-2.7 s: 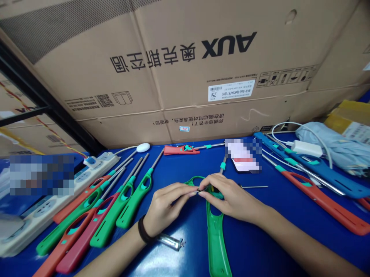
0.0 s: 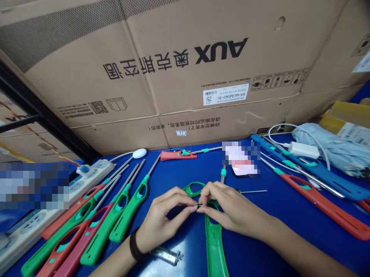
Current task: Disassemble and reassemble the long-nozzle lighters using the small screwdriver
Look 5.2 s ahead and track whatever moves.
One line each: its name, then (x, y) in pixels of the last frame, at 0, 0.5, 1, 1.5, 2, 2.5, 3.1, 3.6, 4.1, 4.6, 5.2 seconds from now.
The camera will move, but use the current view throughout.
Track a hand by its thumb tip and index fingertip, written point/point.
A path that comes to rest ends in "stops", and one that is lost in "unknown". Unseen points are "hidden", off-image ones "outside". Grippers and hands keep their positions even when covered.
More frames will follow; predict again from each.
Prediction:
small black piezo igniter with wires: (198, 205) (198, 208) (195, 211) (195, 210) (194, 203) (191, 208) (190, 195) (191, 197) (193, 199) (193, 196) (194, 194)
left hand: (193, 209)/(198, 206) (196, 209)/(193, 212) (197, 211)/(191, 210) (197, 210)/(188, 208) (192, 196)/(190, 207) (195, 204)/(190, 208) (188, 192)/(185, 198) (191, 197)/(187, 201) (193, 201)/(189, 204) (188, 201)/(193, 198) (190, 202)/(190, 187)
right hand: (202, 209)/(204, 207) (203, 210)/(206, 212) (205, 210)/(205, 225) (205, 210)/(207, 228) (199, 204)/(203, 212) (195, 213)/(195, 208) (197, 199)/(198, 195) (198, 197)/(202, 200) (199, 197)/(204, 201) (198, 196)/(204, 198) (199, 193)/(204, 197)

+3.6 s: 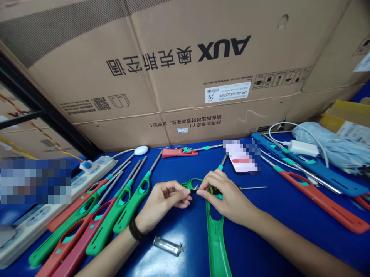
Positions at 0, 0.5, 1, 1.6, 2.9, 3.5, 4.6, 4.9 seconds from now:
left hand: (193, 191)/(189, 196) (195, 195)/(191, 199) (190, 196)/(194, 193) (191, 197)/(192, 182) (195, 200)/(191, 187) (194, 197)/(191, 199) (190, 196)/(182, 183) (163, 176)/(161, 179)

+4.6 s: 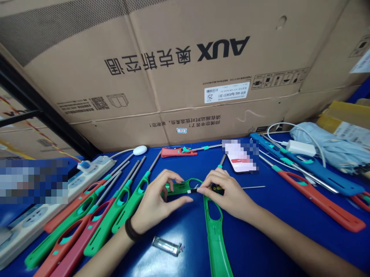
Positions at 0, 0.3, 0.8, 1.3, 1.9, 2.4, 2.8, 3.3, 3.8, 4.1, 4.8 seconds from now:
small black piezo igniter with wires: (193, 191) (193, 191) (191, 195) (191, 195) (192, 203) (191, 203) (191, 196) (194, 186) (198, 179) (201, 173) (194, 184)
green lighter shell half: (186, 186) (186, 186) (186, 186) (186, 186) (186, 186) (186, 186) (186, 186) (185, 188) (184, 198) stops
left hand: (189, 196)/(182, 183) (163, 177)/(160, 180) (186, 200)/(187, 196) (184, 199)/(186, 196) (185, 207)/(191, 206) (185, 208)/(192, 206) (179, 198)/(182, 180) (193, 206)/(192, 175) (179, 212)/(188, 189) (167, 200)/(179, 186) (187, 189)/(189, 182)
right hand: (198, 191)/(203, 194) (198, 191)/(201, 193) (198, 196)/(198, 196) (197, 196)/(198, 196) (198, 203)/(198, 203) (198, 203)/(197, 204) (198, 198)/(197, 196) (201, 189)/(199, 188) (205, 181)/(203, 181) (207, 178)/(205, 177) (202, 186)/(200, 186)

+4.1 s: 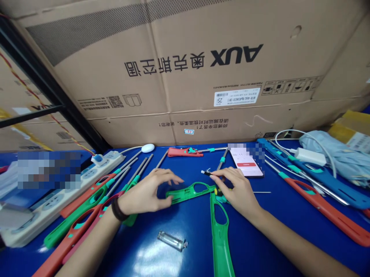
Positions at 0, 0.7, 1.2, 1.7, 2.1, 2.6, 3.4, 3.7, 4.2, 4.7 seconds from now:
small black piezo igniter with wires: (206, 173) (200, 182) (200, 182) (200, 183) (199, 183) (199, 185) (198, 181) (196, 180) stops
left hand: (173, 196)/(185, 184) (193, 187)/(195, 181) (170, 196)/(173, 196) (176, 189)/(175, 190) (177, 180)/(177, 181) (183, 181)/(183, 174) (194, 183)/(194, 183) (193, 182)/(192, 184) (192, 181)/(189, 190) (193, 183)/(193, 180)
right hand: (212, 178)/(210, 177) (207, 185)/(205, 186) (207, 185)/(207, 186) (206, 186)/(206, 187) (206, 186)/(206, 187) (205, 187)/(204, 187) (204, 187)/(201, 180) (204, 188)/(202, 183) (203, 184)/(200, 180) (204, 186)/(199, 185)

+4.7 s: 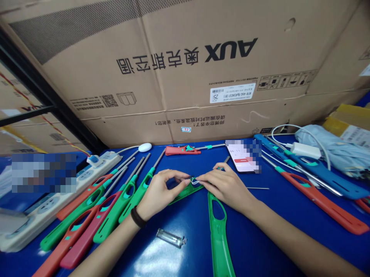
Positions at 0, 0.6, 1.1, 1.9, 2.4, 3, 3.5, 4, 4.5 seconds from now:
small black piezo igniter with wires: (193, 179) (187, 178) (185, 176) (188, 183) (188, 184) (188, 186) (187, 185) (188, 188) (189, 186)
left hand: (190, 181)/(191, 178) (186, 179)/(188, 177) (184, 177)/(185, 176) (186, 186)/(189, 184) (185, 189)/(191, 184) (185, 191)/(191, 184) (184, 193)/(188, 187) (186, 195)/(188, 190) (188, 192)/(189, 190)
right hand: (201, 183)/(197, 182) (205, 184)/(199, 173) (207, 182)/(205, 175) (207, 183)/(204, 181) (207, 185)/(204, 184) (197, 194)/(188, 185) (197, 192)/(187, 184) (197, 193)/(189, 184) (198, 193)/(190, 179)

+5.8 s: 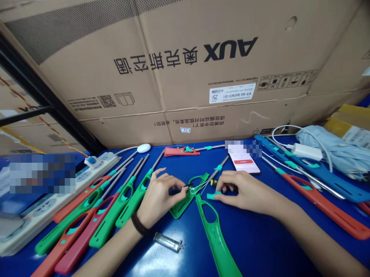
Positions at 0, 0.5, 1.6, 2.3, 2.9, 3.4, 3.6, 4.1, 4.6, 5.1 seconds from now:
small black piezo igniter with wires: (188, 187) (187, 189) (186, 185) (183, 184) (183, 182) (183, 182) (184, 182) (180, 179) (184, 185) (185, 185)
metal lighter nozzle with teal collar: (219, 168) (219, 168) (214, 170) (208, 171) (213, 168) (213, 168) (213, 168) (213, 168) (213, 168) (215, 171)
small teal trigger piece: (211, 196) (208, 178) (201, 177) (201, 171) (195, 192) (194, 195) (194, 195) (195, 198) (200, 188) (196, 180)
left hand: (187, 188)/(185, 192) (187, 191)/(185, 194) (185, 187)/(184, 189) (184, 185)/(183, 187) (181, 183)/(179, 185) (181, 183)/(180, 186) (181, 183)/(181, 186) (179, 181)/(178, 183) (184, 187)/(183, 189) (185, 187)/(184, 190)
right hand: (216, 196)/(219, 195) (213, 177)/(211, 175) (202, 176)/(198, 168) (196, 173)/(195, 170) (191, 198)/(191, 197) (189, 201)/(191, 201) (189, 202)/(192, 202) (188, 205)/(192, 204) (192, 192)/(191, 193) (196, 176)/(193, 174)

